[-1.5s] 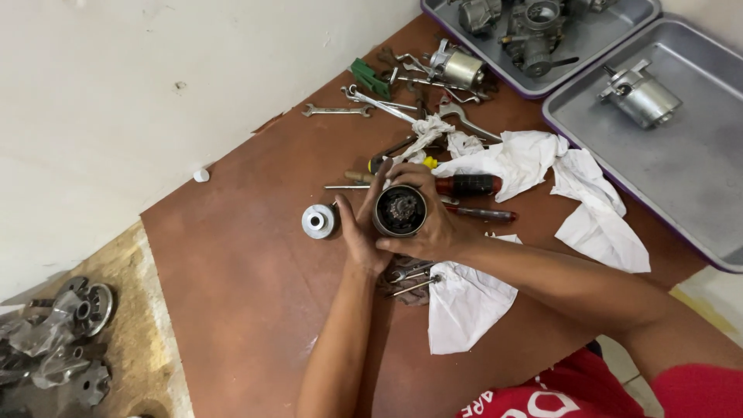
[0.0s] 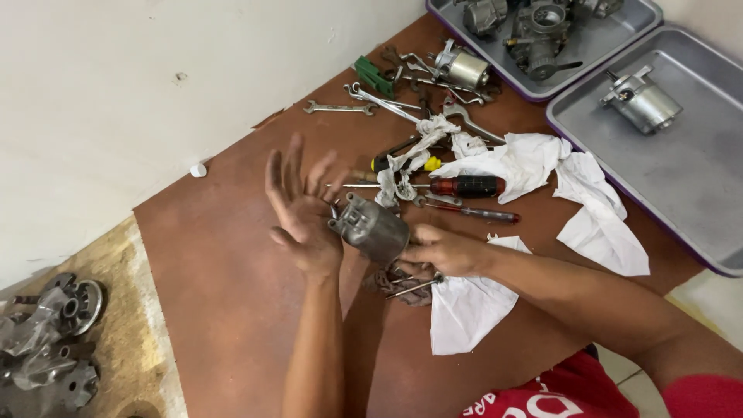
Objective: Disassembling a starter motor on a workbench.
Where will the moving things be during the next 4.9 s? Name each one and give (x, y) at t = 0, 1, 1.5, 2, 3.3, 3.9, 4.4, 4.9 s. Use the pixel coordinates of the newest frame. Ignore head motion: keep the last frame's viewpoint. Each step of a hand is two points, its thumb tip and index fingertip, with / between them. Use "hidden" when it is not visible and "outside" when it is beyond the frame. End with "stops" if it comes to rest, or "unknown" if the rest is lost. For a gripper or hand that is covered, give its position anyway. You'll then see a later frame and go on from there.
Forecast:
dark metal cylindrical motor housing: (371, 229) (376, 208) (226, 202) (250, 210) (259, 222) (267, 223) (277, 230) (277, 230)
motor armature with copper windings: hidden hidden (413, 229) (414, 230) (411, 229) (408, 229) (395, 215) (393, 202)
left hand: (270, 231)/(274, 150) (345, 183)/(368, 180) (169, 185)/(203, 181) (208, 188)/(230, 193) (264, 202)/(254, 206) (293, 219)/(264, 208) (241, 256)/(208, 228) (374, 219)/(349, 186)
right hand: (395, 253)/(408, 266) (399, 239)/(412, 231) (423, 256)/(442, 244) (428, 252)/(441, 233) (429, 244)/(433, 219) (436, 236)/(434, 221) (417, 231)/(420, 210) (402, 223)/(409, 222)

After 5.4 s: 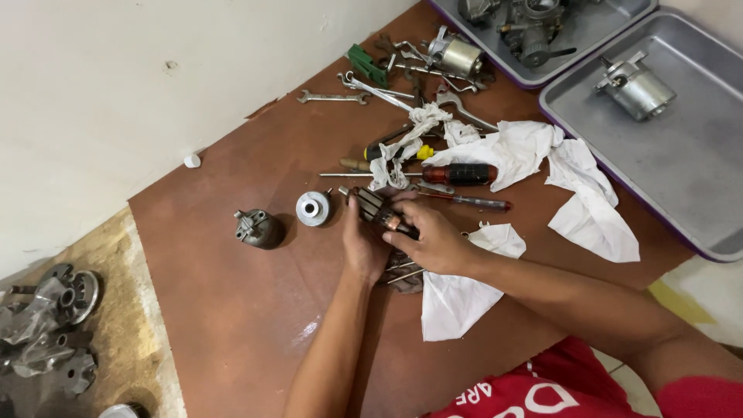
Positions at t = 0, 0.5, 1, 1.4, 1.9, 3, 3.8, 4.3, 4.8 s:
motor armature with copper windings: (373, 208) (329, 207) (324, 210) (367, 223) (367, 226) (393, 228) (396, 230) stops
small brown piece of sandpaper: (372, 200) (372, 200) (372, 200) (383, 198) (397, 194) (389, 195) (405, 208) (403, 203) (397, 196)
left hand: (349, 190)/(391, 182) (298, 194)/(340, 202) (289, 197)/(339, 206) (333, 202)/(379, 211) (328, 204)/(384, 234) (371, 212)/(402, 226) (405, 248)/(386, 224) (410, 243)/(386, 233) (410, 241)/(387, 227)
right hand: (384, 239)/(387, 221) (419, 217)/(412, 207) (416, 213)/(414, 203) (402, 208)/(397, 196) (412, 213)/(420, 210) (407, 206)/(392, 187) (414, 215)/(405, 211) (415, 214)/(406, 209) (407, 207)/(405, 209)

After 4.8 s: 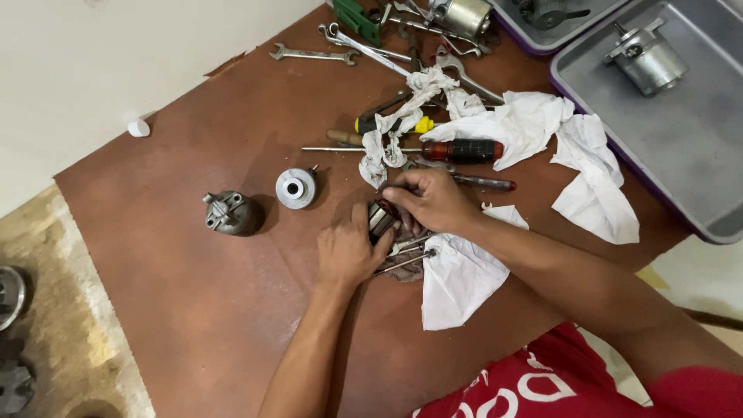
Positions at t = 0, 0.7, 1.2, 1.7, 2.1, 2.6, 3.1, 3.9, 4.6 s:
small brown piece of sandpaper: (389, 189) (404, 177) (399, 191) hidden hidden hidden hidden hidden hidden
right hand: (390, 196)/(387, 197) (406, 182)/(397, 173) (400, 200)/(394, 183) (406, 204)/(388, 189) (404, 198)/(384, 184) (400, 200)/(385, 186) (402, 198)/(386, 187) (406, 209)/(393, 196) (412, 217)/(393, 197)

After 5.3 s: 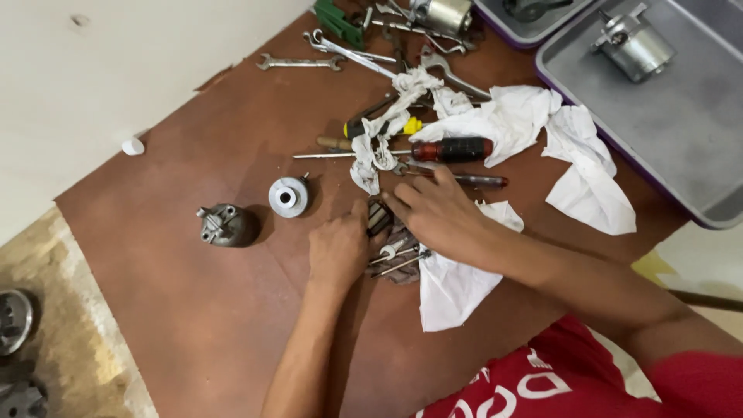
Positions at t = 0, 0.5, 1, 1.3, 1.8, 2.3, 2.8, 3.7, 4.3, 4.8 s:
left hand: (383, 237)/(357, 224) (385, 236)/(358, 225) (407, 242)/(364, 220) (397, 241)/(370, 215) (397, 239)/(368, 221) (395, 240)/(364, 223) (396, 237)/(366, 218) (394, 239)/(366, 219) (395, 237)/(364, 225) (397, 237)/(367, 227)
right hand: (401, 211)/(388, 197) (408, 213)/(387, 193) (410, 203)/(396, 199) (406, 212)/(402, 209) (413, 211)/(400, 209) (412, 206)/(407, 195) (404, 201)/(397, 192) (411, 213)/(395, 207) (397, 223)/(400, 203) (412, 210)/(400, 202)

